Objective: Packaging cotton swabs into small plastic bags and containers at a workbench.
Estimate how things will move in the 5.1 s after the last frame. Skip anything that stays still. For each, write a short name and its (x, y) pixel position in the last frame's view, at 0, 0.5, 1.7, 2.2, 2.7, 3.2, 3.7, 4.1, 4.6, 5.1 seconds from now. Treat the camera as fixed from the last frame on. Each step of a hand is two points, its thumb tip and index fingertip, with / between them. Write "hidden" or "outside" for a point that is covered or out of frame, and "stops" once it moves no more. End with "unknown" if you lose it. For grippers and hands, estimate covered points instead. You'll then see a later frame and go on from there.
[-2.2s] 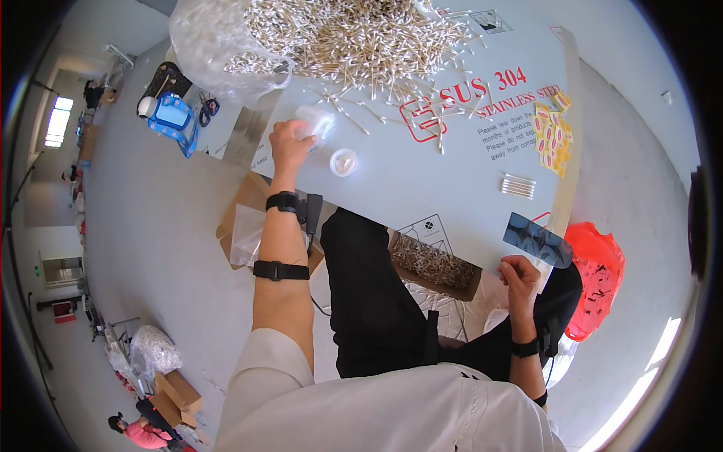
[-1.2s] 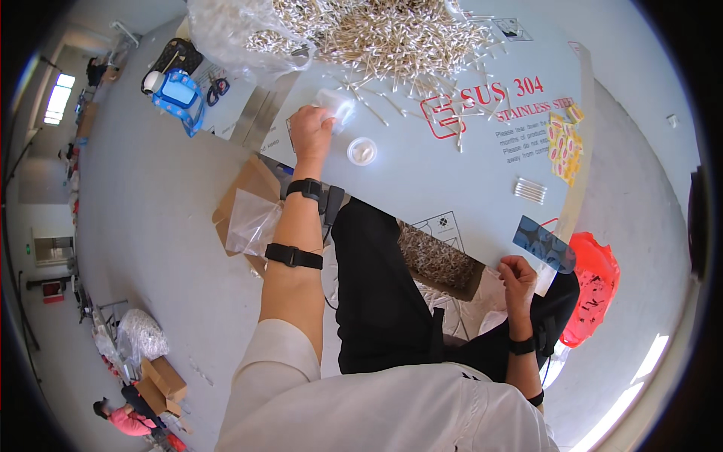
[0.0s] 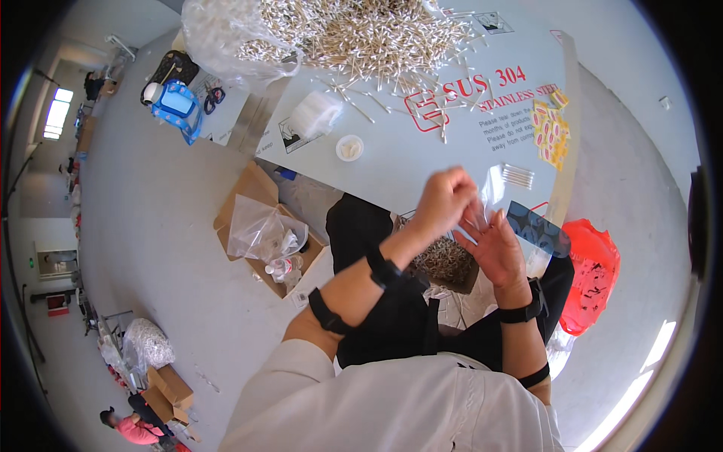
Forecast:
small clear plastic bag: (490, 192) (458, 259) (490, 271) (522, 258) (529, 267) (533, 270) (584, 259) (574, 243) (564, 246) (561, 244)
left hand: (473, 189)/(470, 194) (470, 224)/(465, 228) (487, 257)/(479, 260) (508, 261)/(502, 261) (519, 276)/(509, 275) (527, 270)/(523, 269) (575, 252)/(580, 252) (563, 231)/(566, 230) (559, 230)/(563, 229) (555, 223)/(552, 221)
right hand: (498, 214)/(479, 202) (462, 261)/(460, 245) (493, 259)/(489, 268) (523, 265)/(522, 265) (524, 269)/(521, 273) (527, 278)/(525, 279) (576, 270)/(574, 272) (563, 251)/(558, 252) (556, 249)/(554, 251) (551, 244)/(548, 247)

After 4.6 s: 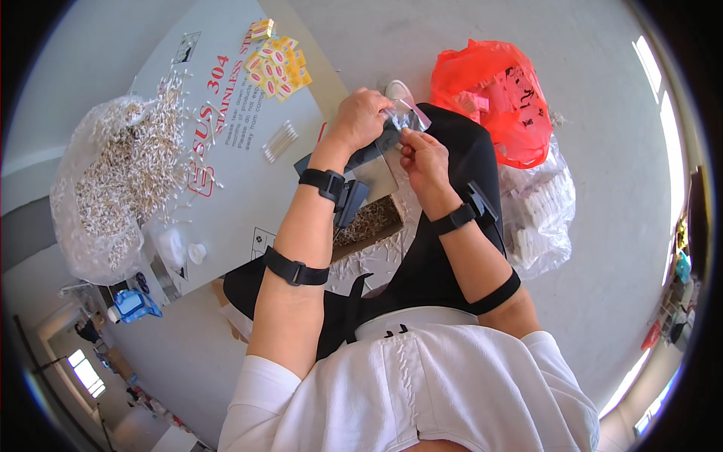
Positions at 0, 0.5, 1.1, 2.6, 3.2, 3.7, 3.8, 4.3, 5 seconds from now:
small clear plastic bag: (408, 118) (397, 124) (398, 127) (413, 105) (391, 116) (394, 122) (395, 123) (389, 123) (412, 122)
left hand: (383, 114)/(388, 107) (366, 118)/(366, 118) (374, 109)/(374, 108) (395, 111)/(397, 111) (393, 112)/(389, 121) (393, 117)/(391, 127) (392, 118)/(389, 128) (376, 115)/(369, 118) (394, 129)/(391, 122)
right hand: (403, 129)/(405, 133) (384, 138)/(386, 143) (402, 130)/(401, 140) (424, 114)/(419, 121) (404, 125)/(412, 127) (403, 128)/(402, 131) (407, 126)/(403, 138) (394, 134)/(369, 157) (402, 120)/(404, 124)

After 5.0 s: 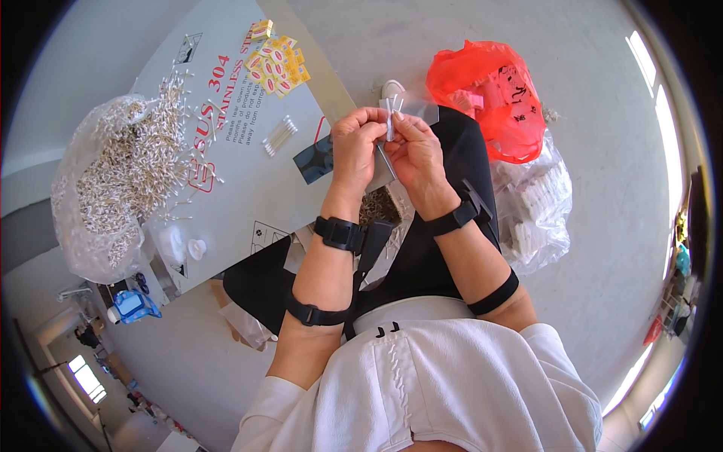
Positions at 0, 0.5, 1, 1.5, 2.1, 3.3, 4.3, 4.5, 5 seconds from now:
small clear plastic bag: (407, 114) (392, 104) (424, 101) (426, 104) (421, 102) (409, 108) (410, 107) (410, 109) (401, 116)
left hand: (389, 121)/(386, 114) (396, 126)/(395, 137) (392, 91)/(391, 100) (391, 104)/(388, 107) (387, 102)/(383, 106) (376, 107)/(373, 111) (380, 96)/(378, 96) (382, 97)/(380, 98) (373, 102)/(364, 108)
right hand: (397, 112)/(399, 116) (399, 113)/(403, 120) (409, 113)/(409, 118) (406, 117)/(408, 123) (405, 116)/(405, 123) (402, 122)/(398, 132) (400, 121)/(396, 128) (402, 121)/(398, 127) (391, 129)/(388, 137)

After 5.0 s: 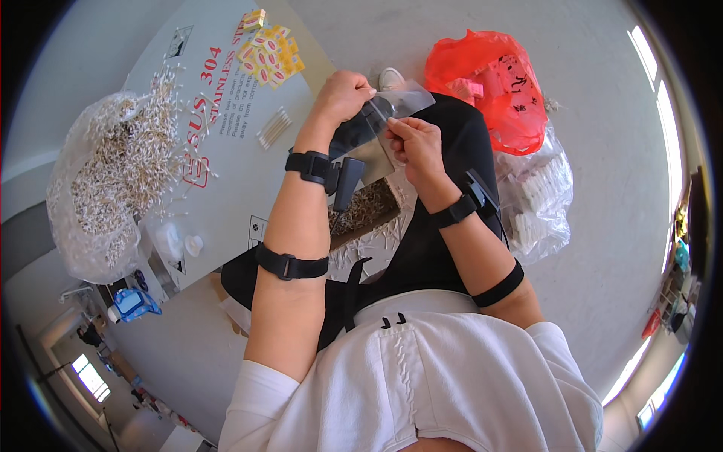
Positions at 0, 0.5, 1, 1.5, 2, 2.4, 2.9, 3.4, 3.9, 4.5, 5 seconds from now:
small clear plastic bag: (401, 105) (391, 108) (390, 111) (382, 114) (377, 119) stops
row of cotton swabs: (273, 128) (273, 128) (273, 128) (273, 128) (273, 128) (276, 128) (291, 154) (292, 173) (289, 175) (286, 178) (287, 169)
pair of cotton swabs: hidden hidden hidden hidden hidden (204, 171) (204, 171) (204, 164) (275, 148) (275, 148) (292, 140)
left hand: (372, 90)/(363, 97) (358, 102)/(355, 104) (355, 102)/(353, 104) (345, 105)/(343, 105) (315, 180)/(314, 169) (297, 158)/(274, 135) (302, 162)/(291, 140) (225, 163)/(215, 167) (241, 163)/(233, 160) (236, 134)/(232, 135) (302, 158)/(281, 142)
right hand: (391, 119)/(388, 127) (374, 131)/(372, 139) (380, 131)/(381, 139) (373, 144)/(375, 152) (367, 151)/(359, 130) (313, 124)/(296, 102) (315, 145)/(298, 135) (322, 162)/(300, 151) (315, 169)/(299, 158) (312, 172)/(300, 163) (319, 172)/(307, 165)

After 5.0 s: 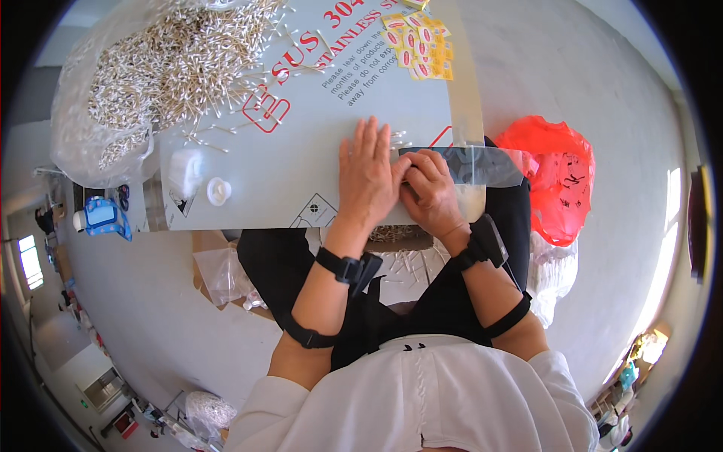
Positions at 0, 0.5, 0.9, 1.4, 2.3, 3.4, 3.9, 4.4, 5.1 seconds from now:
row of cotton swabs: (389, 167) (392, 158) (393, 154) (398, 161) (404, 161) (400, 166) stops
left hand: (397, 160)/(385, 132) (401, 156)/(379, 113) (367, 127)/(355, 102) (384, 186)/(382, 176) (390, 178)/(389, 169) (366, 145)/(364, 124) (399, 168)/(382, 133) (397, 183)/(381, 141) (333, 120)/(330, 120)
right hand: (409, 184)/(405, 173) (434, 138)/(431, 122) (418, 116)/(408, 101) (439, 120)/(425, 108) (447, 136)/(431, 120) (445, 136)/(428, 120) (448, 142)/(441, 128) (436, 161)/(438, 155) (439, 160)/(439, 157)

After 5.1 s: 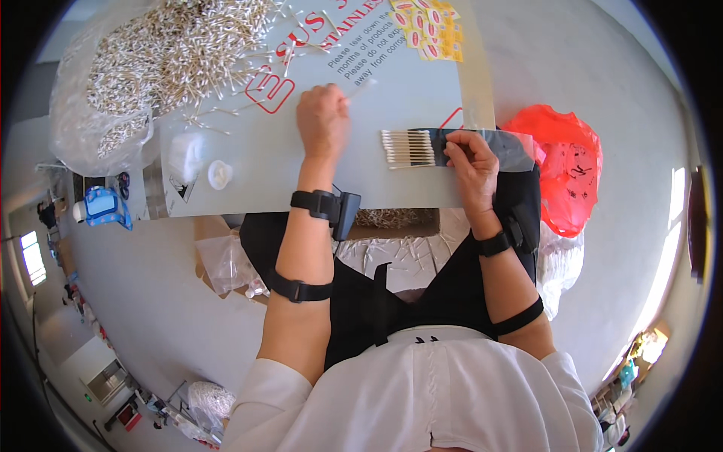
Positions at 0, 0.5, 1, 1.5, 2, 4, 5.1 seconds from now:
left hand: (341, 102)/(338, 102) (388, 126)/(379, 103) (415, 144)/(393, 105) unknown
right hand: (450, 144)/(450, 141) (452, 122)/(443, 104) (455, 125)/(447, 108) (446, 158)/(447, 156) (443, 159)/(442, 156) (440, 145)/(438, 143) (448, 134)/(448, 130)

